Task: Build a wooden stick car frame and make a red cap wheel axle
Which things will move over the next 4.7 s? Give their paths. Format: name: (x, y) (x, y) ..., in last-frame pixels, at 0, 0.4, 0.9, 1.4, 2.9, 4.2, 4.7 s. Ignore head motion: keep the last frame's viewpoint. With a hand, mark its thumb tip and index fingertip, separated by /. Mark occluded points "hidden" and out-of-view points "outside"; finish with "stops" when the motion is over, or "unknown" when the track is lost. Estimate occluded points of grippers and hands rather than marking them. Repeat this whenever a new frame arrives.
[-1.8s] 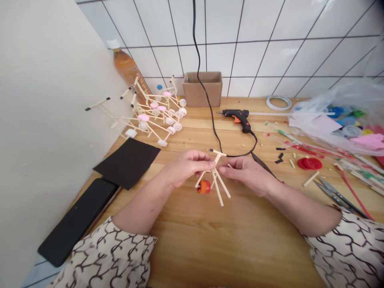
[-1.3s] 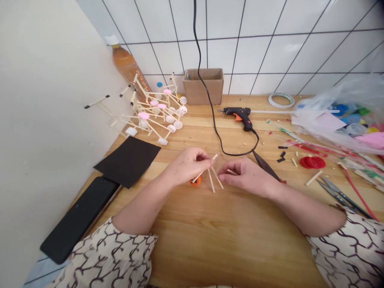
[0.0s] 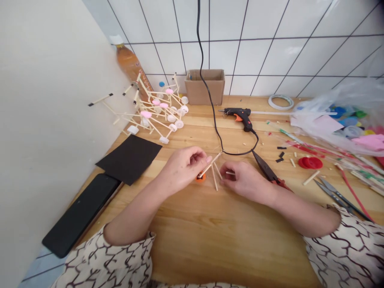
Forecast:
short wooden stick: (230, 174) (234, 171) (231, 202) (225, 195) (222, 189) stops
left hand: (213, 159)/(207, 165) (202, 171)/(201, 173) (219, 208)/(218, 197) (213, 199)/(213, 207) (213, 194)/(211, 199) stops
right hand: (223, 181)/(222, 179) (226, 172)/(222, 175) (234, 205)/(222, 197) (237, 192)/(233, 197) (233, 183)/(233, 188) stops

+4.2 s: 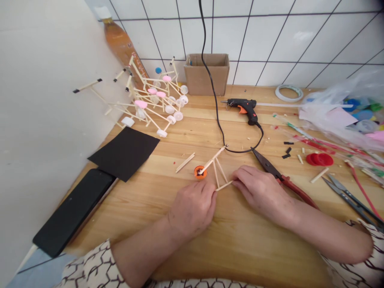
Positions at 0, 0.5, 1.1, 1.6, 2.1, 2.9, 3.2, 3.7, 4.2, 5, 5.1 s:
right hand: (237, 179)/(235, 185) (237, 179)/(235, 185) (238, 179)/(235, 184) (238, 179)/(235, 184) (243, 177)/(238, 183) (256, 211)/(232, 193) (253, 205)/(233, 189) (249, 203)/(232, 190) stops

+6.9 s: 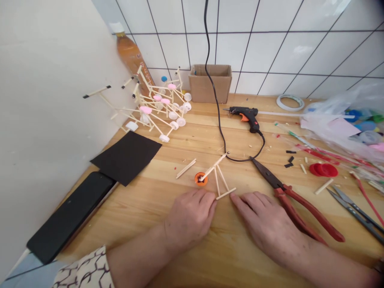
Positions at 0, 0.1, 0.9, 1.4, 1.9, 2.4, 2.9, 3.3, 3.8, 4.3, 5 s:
left hand: (213, 201)/(214, 205) (213, 200)/(214, 205) (214, 201)/(213, 206) (214, 200)/(214, 204) (214, 200)/(214, 204) (214, 200)/(214, 205) (213, 200)/(214, 204) (214, 201)/(214, 204) (213, 200)/(214, 203) (214, 200)/(215, 203) (211, 190)/(226, 180)

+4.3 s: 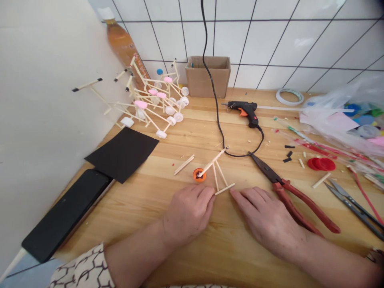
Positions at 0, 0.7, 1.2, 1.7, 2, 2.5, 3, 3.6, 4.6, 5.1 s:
left hand: (213, 196)/(214, 198) (210, 185)/(225, 176) (218, 191)/(225, 178) (216, 191)/(224, 178) (216, 192)/(224, 178) stops
right hand: (249, 207)/(232, 193) (250, 206)/(232, 194) (250, 206)/(232, 193) (249, 205)/(231, 192) (249, 204)/(231, 192) (244, 208)/(228, 195) (241, 208)/(225, 196) (240, 209)/(225, 196) (248, 199)/(236, 185) (245, 200)/(236, 185)

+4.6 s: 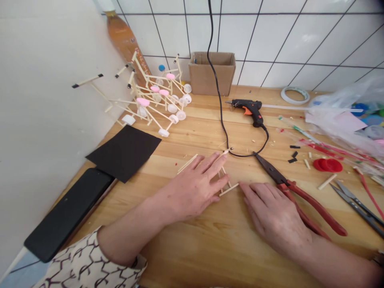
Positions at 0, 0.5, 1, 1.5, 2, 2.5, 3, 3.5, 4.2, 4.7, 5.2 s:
black hot glue gun with orange trigger: (250, 107) (250, 107) (250, 107) (250, 107) (250, 107) (250, 107) (250, 107) (250, 107) (250, 107) (250, 107) (266, 82)
right hand: (253, 200)/(241, 186) (250, 201)/(240, 186) (250, 209)/(233, 195) (244, 211)/(229, 196) (245, 211)/(229, 196) (243, 212)/(228, 199) (243, 213)/(227, 199) (243, 213)/(228, 201) (281, 142)/(277, 140) (250, 118)/(256, 121) (273, 99)/(270, 103)

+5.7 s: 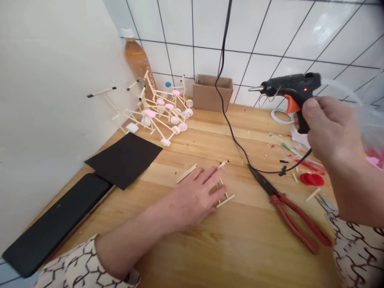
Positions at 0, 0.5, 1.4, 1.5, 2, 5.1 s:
black hot glue gun with orange trigger: (294, 89) (321, 151) (273, 199) (273, 200) (270, 199) (270, 127)
right hand: (306, 103)/(299, 121) (311, 176)/(306, 172) (290, 222)/(292, 231) (290, 223)/(293, 231) (285, 222)/(300, 237) (268, 138)/(272, 138)

